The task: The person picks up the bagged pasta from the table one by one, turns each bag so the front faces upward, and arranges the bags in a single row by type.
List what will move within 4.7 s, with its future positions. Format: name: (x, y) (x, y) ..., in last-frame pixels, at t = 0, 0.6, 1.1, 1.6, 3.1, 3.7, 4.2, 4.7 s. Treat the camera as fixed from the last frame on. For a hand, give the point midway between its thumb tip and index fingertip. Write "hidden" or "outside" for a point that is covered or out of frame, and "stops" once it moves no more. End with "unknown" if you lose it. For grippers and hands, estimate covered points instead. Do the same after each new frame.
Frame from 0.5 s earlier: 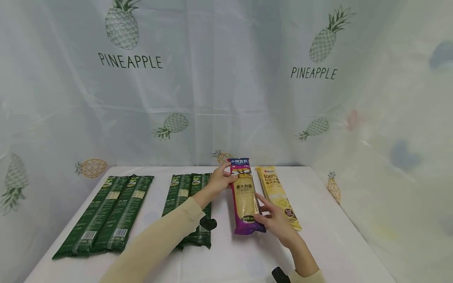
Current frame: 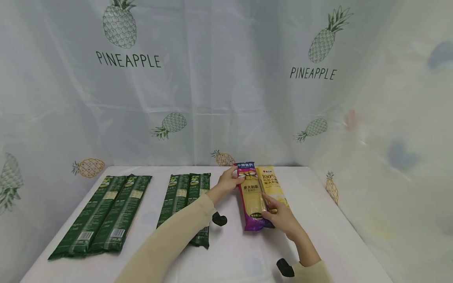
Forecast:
left hand: (242, 173) (244, 178) (244, 180) (243, 180) (243, 178) (242, 178) (238, 182) (225, 174)
right hand: (264, 206) (265, 207) (265, 208) (264, 208) (265, 207) (266, 209) (262, 206) (242, 210)

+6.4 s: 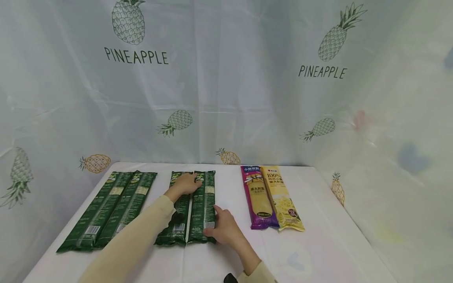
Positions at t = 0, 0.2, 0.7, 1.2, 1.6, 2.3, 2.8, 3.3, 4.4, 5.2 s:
green spaghetti bag with red label: (203, 205) (206, 204) (208, 203) (211, 199) (213, 196) (216, 193) (216, 192) (217, 191) (216, 187) (220, 189)
left hand: (198, 180) (201, 180) (204, 177) (207, 170) (208, 164) (208, 158) (211, 160) (215, 159) (209, 157) (216, 159)
right hand: (208, 220) (211, 219) (215, 215) (218, 212) (220, 211) (223, 209) (221, 209) (222, 207) (227, 201) (223, 204)

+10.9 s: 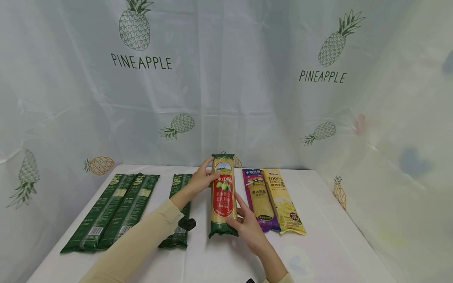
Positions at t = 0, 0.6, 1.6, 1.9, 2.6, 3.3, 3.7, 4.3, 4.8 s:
green spaghetti bag with red label: (224, 195) (233, 200) (237, 199) stops
left hand: (217, 165) (224, 172) (228, 177) (229, 178) (230, 178) (230, 178) (230, 179) (230, 181) (226, 181)
right hand: (231, 206) (240, 211) (244, 210) (244, 209) (245, 211) stops

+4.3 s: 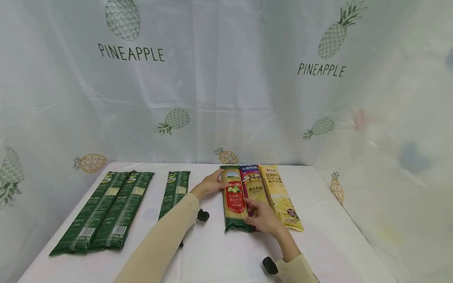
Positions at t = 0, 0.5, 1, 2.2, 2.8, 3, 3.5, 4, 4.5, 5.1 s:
green spaghetti bag with red label: (174, 206) (174, 206) (174, 206) (173, 208) (183, 207) (192, 204) (211, 196) (213, 193) (215, 190) (215, 189)
left hand: (226, 178) (223, 178) (200, 171) (172, 182) (182, 180) (190, 176) (206, 163) (208, 160) (217, 159) (220, 159)
right hand: (244, 212) (243, 213) (234, 208) (172, 221) (186, 220) (196, 218) (218, 208) (220, 205) stops

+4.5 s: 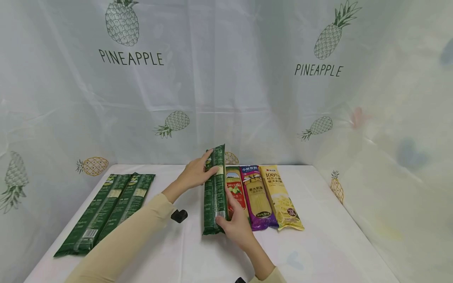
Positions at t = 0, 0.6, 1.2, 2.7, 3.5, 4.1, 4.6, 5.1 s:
right hand: (220, 202) (218, 204) (212, 204) (215, 204) (208, 206) (217, 202) stops

